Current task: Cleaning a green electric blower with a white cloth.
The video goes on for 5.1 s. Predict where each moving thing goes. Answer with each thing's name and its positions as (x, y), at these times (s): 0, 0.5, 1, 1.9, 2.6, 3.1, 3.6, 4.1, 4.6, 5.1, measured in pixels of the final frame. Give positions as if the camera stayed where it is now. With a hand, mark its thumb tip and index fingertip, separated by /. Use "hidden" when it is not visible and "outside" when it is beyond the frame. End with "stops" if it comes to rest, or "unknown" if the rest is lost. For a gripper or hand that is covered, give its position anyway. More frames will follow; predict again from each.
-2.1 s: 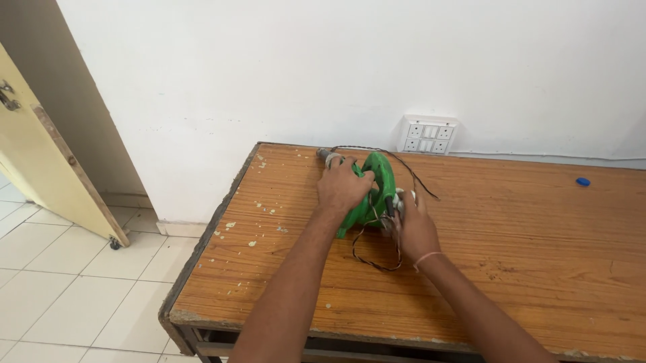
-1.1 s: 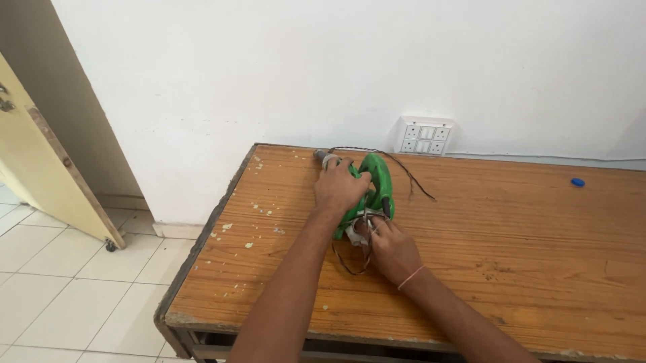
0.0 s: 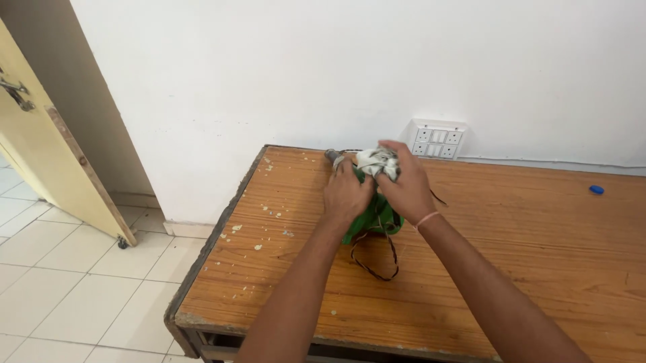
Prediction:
white cloth: (376, 162) (359, 149) (344, 166) (347, 183) (352, 184) (341, 172) (355, 198) (352, 156) (359, 177) (338, 164)
left hand: (371, 173)/(349, 159) (361, 164)/(360, 131) (355, 172)/(349, 163) (361, 186)/(346, 189) (363, 186)/(350, 181) (344, 165)/(339, 163) (359, 209)/(350, 191) (356, 162)/(348, 150) (363, 184)/(364, 178) (346, 166)/(340, 162)
right hand: (379, 172)/(378, 147) (385, 129)/(378, 122) (371, 164)/(376, 154) (369, 167)/(374, 161) (370, 170)/(374, 164) (369, 165)/(372, 164) (368, 164)/(371, 164) (371, 164)/(374, 166) (367, 175)/(373, 166) (367, 167)/(371, 164)

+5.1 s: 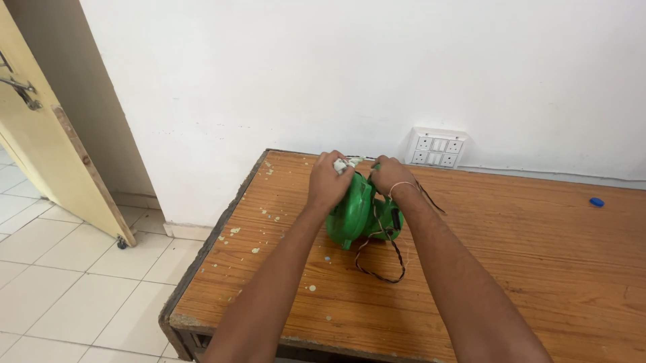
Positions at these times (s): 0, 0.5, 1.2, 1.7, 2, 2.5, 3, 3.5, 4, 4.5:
white cloth: (342, 165) (357, 177) (373, 212) (345, 180) (356, 202) (345, 181) (343, 191) (348, 192) (355, 208) (353, 174)
left hand: (350, 168)/(345, 164) (362, 183)/(357, 170) (378, 213)/(375, 198) (342, 181)/(338, 167) (361, 209)/(346, 189) (347, 184)/(342, 175) (346, 192)/(343, 184) (350, 191)/(349, 183) (360, 213)/(357, 198) (356, 179)/(348, 169)

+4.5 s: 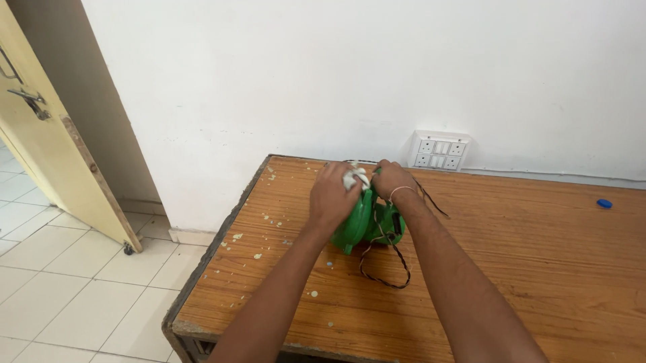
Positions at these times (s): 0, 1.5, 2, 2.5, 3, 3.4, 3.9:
white cloth: (355, 178) (356, 187) (355, 180) (347, 167) (358, 185) (347, 168) (343, 192)
left hand: (358, 183)/(350, 173) (359, 186)/(357, 179) (360, 181)/(357, 174) (351, 170)/(346, 163) (370, 186)/(364, 178) (352, 168)/(342, 165) (345, 191)/(349, 168)

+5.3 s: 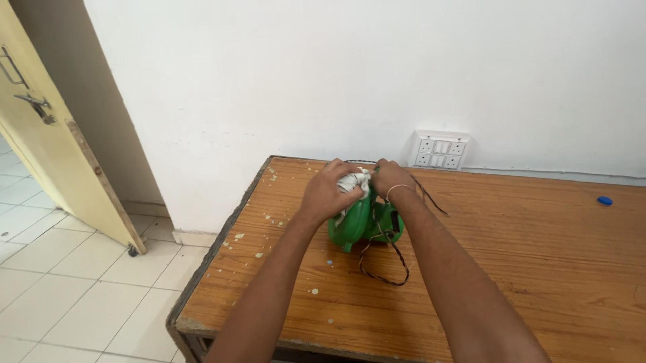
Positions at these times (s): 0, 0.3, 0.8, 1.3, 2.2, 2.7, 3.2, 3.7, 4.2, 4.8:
white cloth: (353, 185) (346, 166) (355, 173) (357, 185) (351, 177) (357, 197) (352, 185) (353, 173) (357, 177) (351, 189)
left hand: (358, 192)/(359, 177) (348, 169)/(344, 160) (358, 172)/(357, 160) (366, 178)/(353, 173) (352, 185)/(345, 164) (362, 206)/(357, 191) (356, 191)/(348, 178) (356, 175)/(345, 166) (356, 190)/(352, 162) (345, 198)/(363, 179)

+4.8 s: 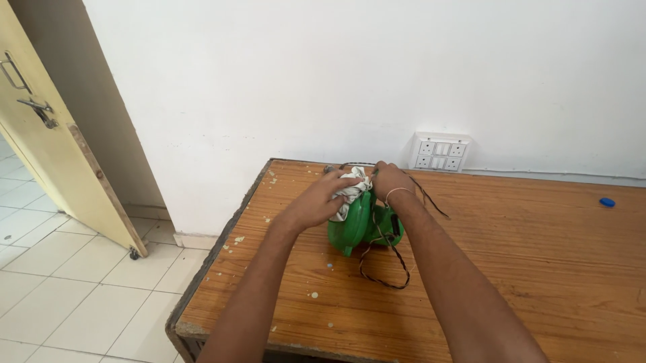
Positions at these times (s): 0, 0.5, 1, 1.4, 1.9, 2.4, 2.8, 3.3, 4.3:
white cloth: (350, 190) (353, 179) (349, 173) (358, 176) (364, 181) (350, 176) (360, 187) (343, 181) (385, 167)
left hand: (345, 199)/(362, 180) (350, 185)/(355, 174) (349, 178)/(349, 170) (356, 180)/(358, 175) (359, 186)/(367, 183) (349, 177)/(349, 171) (369, 187)/(362, 176) (348, 178)/(334, 173) (397, 192)/(374, 149)
right hand: (372, 176)/(377, 173) (374, 177)/(377, 174) (373, 174)/(376, 173) (375, 180)/(377, 174) (380, 191)/(379, 172) (375, 177)/(379, 175) (373, 178)/(378, 173) (373, 176)/(376, 173) (372, 172)/(377, 148)

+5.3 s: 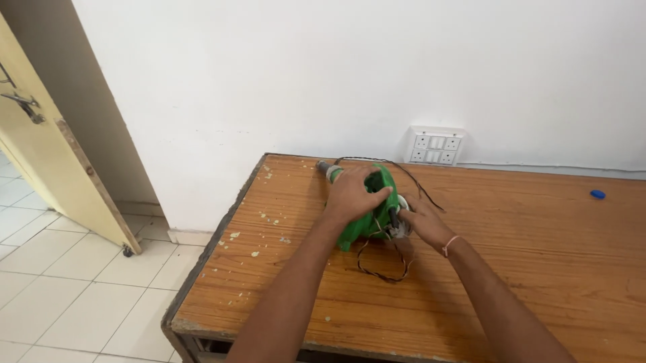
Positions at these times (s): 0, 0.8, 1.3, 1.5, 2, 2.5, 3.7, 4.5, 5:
white cloth: (400, 218) (401, 215) (402, 213) (402, 215) (403, 195) hidden (401, 188) (408, 214) (385, 165)
left hand: (391, 190)/(376, 169) (394, 187)/(378, 169) (392, 182)/(378, 171) (382, 183)/(380, 169) (381, 185)/(380, 169) (369, 186)/(380, 168) stops
right hand: (401, 209)/(391, 200) (393, 199)/(390, 196) (400, 222)/(400, 203) (403, 227)/(402, 206) (398, 199)/(393, 195) (393, 200)/(388, 190) (398, 195)/(403, 192) (409, 204)/(409, 211) (381, 168)/(395, 166)

